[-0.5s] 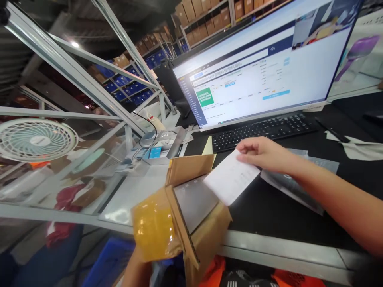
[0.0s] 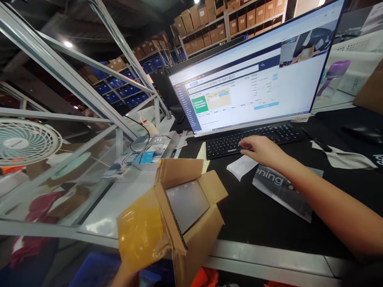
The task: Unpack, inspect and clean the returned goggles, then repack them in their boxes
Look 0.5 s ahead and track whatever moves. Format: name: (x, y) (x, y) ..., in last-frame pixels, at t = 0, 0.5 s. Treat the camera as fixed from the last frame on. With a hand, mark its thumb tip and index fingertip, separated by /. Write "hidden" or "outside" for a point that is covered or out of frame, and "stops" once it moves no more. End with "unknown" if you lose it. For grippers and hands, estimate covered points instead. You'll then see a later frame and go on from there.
right hand: (243, 152)/(240, 148) (213, 206)/(202, 182)

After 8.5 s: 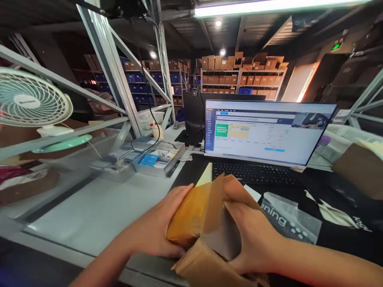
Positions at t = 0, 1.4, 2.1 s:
cardboard box with yellow tape: (206, 227) (183, 250) (205, 218)
silver goggles box: (230, 235) (187, 233) hidden
left hand: (183, 255)/(191, 188) (150, 226)/(150, 228) (135, 243)/(164, 185)
right hand: (223, 268)/(218, 209) (200, 257)/(200, 215) (215, 214)/(222, 190)

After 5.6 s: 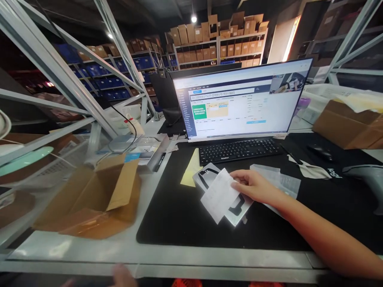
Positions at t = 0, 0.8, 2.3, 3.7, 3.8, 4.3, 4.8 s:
white paper slip: (220, 195) (204, 205) (113, 195) stops
frosted plastic bag with printed strap: (278, 183) (278, 183) (275, 192) (225, 175) (225, 176) (205, 180) (191, 191)
right hand: (229, 185)/(223, 182) (235, 183)/(228, 175) (247, 187)/(240, 174) (238, 195)/(225, 197) (240, 193)/(227, 196) (179, 125)/(163, 111) (168, 140)/(165, 140)

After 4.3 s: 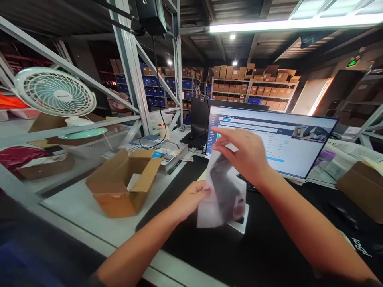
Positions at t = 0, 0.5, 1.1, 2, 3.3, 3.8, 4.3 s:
silver goggles box: (241, 219) (241, 219) (241, 219) (218, 206) (222, 213) (223, 225) (225, 235)
frosted plastic bag with printed strap: (221, 191) (200, 201) (191, 189) (180, 193) (175, 192) stops
left hand: (213, 193)/(216, 195) (192, 195)/(192, 193) (180, 185)/(181, 181) (176, 190)/(170, 183) (203, 229)/(201, 187) unknown
right hand: (216, 142)/(210, 131) (195, 150)/(192, 150) (216, 173)/(215, 172) (221, 223)/(218, 188) (236, 228)/(229, 197) (286, 264)/(270, 219) (275, 229)/(272, 222)

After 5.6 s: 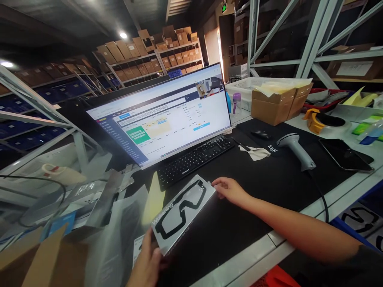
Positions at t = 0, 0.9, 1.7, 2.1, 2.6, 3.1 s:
silver goggles box: (183, 214) (188, 211) (192, 207) (191, 206) (197, 200) (190, 210)
right hand: (212, 187)/(212, 186) (207, 186)/(216, 190) (219, 169)/(228, 176) (220, 163)/(224, 171) (225, 162)/(229, 170) (229, 203)/(214, 161)

